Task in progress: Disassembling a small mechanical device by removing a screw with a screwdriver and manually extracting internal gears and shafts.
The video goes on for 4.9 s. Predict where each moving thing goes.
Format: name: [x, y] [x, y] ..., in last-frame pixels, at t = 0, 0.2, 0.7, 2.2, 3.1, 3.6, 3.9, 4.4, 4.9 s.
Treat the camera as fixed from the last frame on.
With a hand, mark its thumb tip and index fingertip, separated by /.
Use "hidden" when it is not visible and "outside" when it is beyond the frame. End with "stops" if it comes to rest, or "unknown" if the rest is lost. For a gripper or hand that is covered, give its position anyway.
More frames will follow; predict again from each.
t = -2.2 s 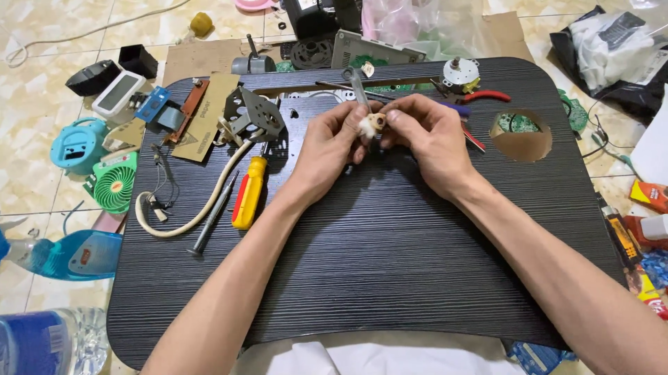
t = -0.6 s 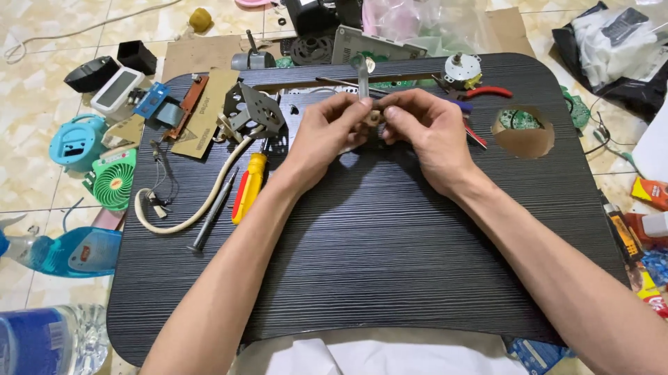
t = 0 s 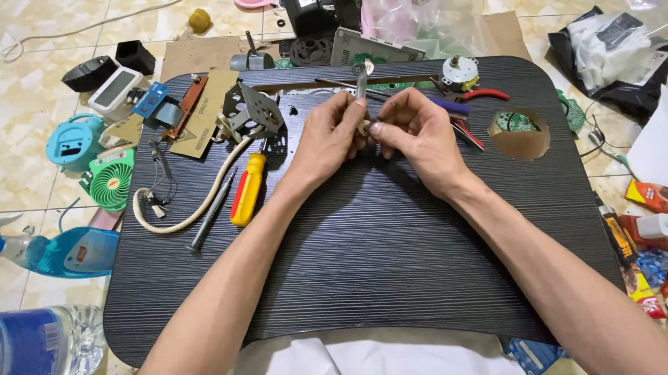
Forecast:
gray metal link arm with beige gear end: [361, 96] [359, 95] [362, 97] [356, 109] [346, 107] stops
left hand: [364, 100]/[367, 122] [360, 98]/[366, 119] [363, 102]/[369, 123] [367, 113]/[370, 115] [365, 108]/[365, 112] [360, 106]/[363, 111] stops
right hand: [374, 130]/[379, 114] [366, 138]/[378, 123] [378, 124]/[390, 114] [383, 122]/[384, 108] [389, 117]/[399, 106] [373, 132]/[381, 119] [377, 128]/[384, 115] [384, 121]/[394, 108] [372, 132]/[379, 117]

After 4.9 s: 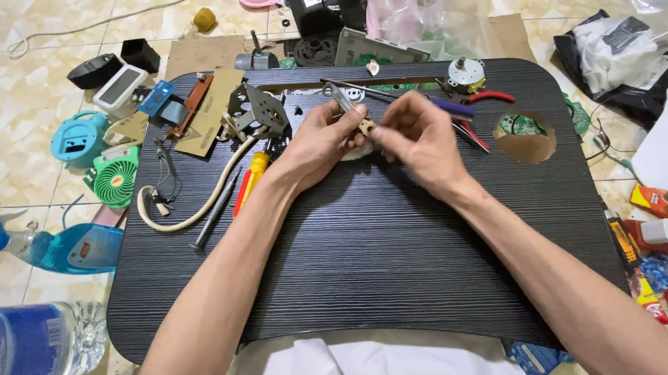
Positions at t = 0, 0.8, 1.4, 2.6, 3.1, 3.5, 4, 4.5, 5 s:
right hand: [374, 134]/[381, 119] [371, 133]/[385, 117] [386, 118]/[402, 108] [371, 137]/[381, 126] [379, 126]/[391, 114] [368, 137]/[378, 124] [380, 123]/[391, 114] [371, 133]/[381, 122] [373, 126]/[374, 117]

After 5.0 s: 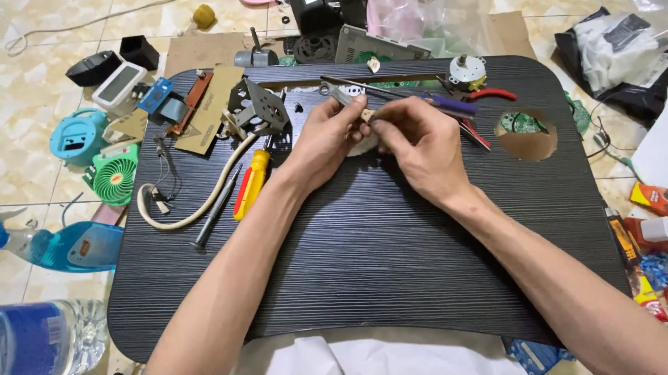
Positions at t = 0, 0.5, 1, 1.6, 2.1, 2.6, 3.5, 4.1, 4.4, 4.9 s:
right hand: [375, 125]/[376, 116] [372, 141]/[369, 139] [386, 134]/[379, 128] [376, 147]/[371, 139] [387, 129]/[380, 123] [379, 142]/[371, 135] [375, 145]/[367, 138] [382, 135]/[377, 128] [376, 142]/[368, 137] [384, 125]/[375, 119]

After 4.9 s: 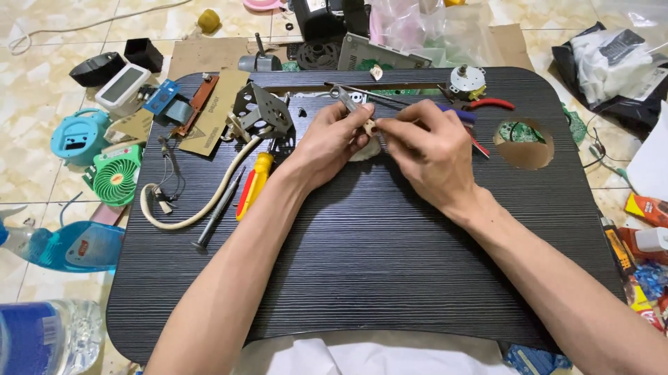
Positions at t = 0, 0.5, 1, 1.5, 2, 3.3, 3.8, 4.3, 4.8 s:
gray metal link arm with beige gear end: [352, 106] [351, 105] [352, 106] [353, 106] [348, 106] [378, 112] [382, 113] [381, 112] [388, 113]
left hand: [371, 106]/[371, 114] [368, 106]/[368, 115] [371, 106]/[368, 117] [371, 109]/[369, 119] [366, 106]/[368, 110] [375, 125]/[388, 112] [367, 110]/[382, 110] [366, 129]/[388, 108] [367, 127]/[393, 106]
right hand: [388, 129]/[378, 123] [379, 145]/[368, 139] [385, 128]/[373, 126] [388, 131]/[374, 129] [396, 122]/[381, 117] [390, 126]/[381, 117] [390, 121]/[385, 110] [392, 121]/[388, 112] [387, 132]/[379, 122]

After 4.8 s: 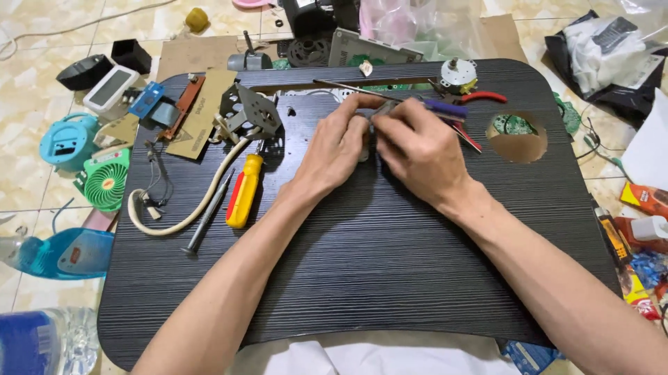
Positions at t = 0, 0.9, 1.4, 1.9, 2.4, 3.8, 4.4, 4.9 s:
right hand: [379, 131]/[372, 121] [384, 129]/[375, 118] [372, 142]/[362, 127] [375, 135]/[363, 120] [387, 130]/[370, 123] [389, 119]/[381, 110] [372, 133]/[365, 123] [385, 123]/[380, 117]

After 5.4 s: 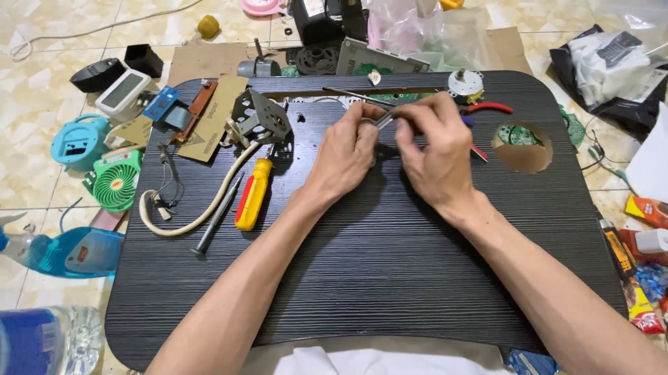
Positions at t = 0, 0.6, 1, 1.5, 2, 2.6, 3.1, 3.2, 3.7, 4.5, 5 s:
right hand: [402, 119]/[395, 113] [397, 125]/[390, 120] [384, 140]/[375, 130] [392, 135]/[383, 125] [398, 119]/[389, 109] [393, 132]/[375, 121] [402, 120]/[389, 109] [384, 139]/[370, 130] [385, 139]/[377, 127] [388, 138]/[380, 127] [378, 146]/[368, 134]

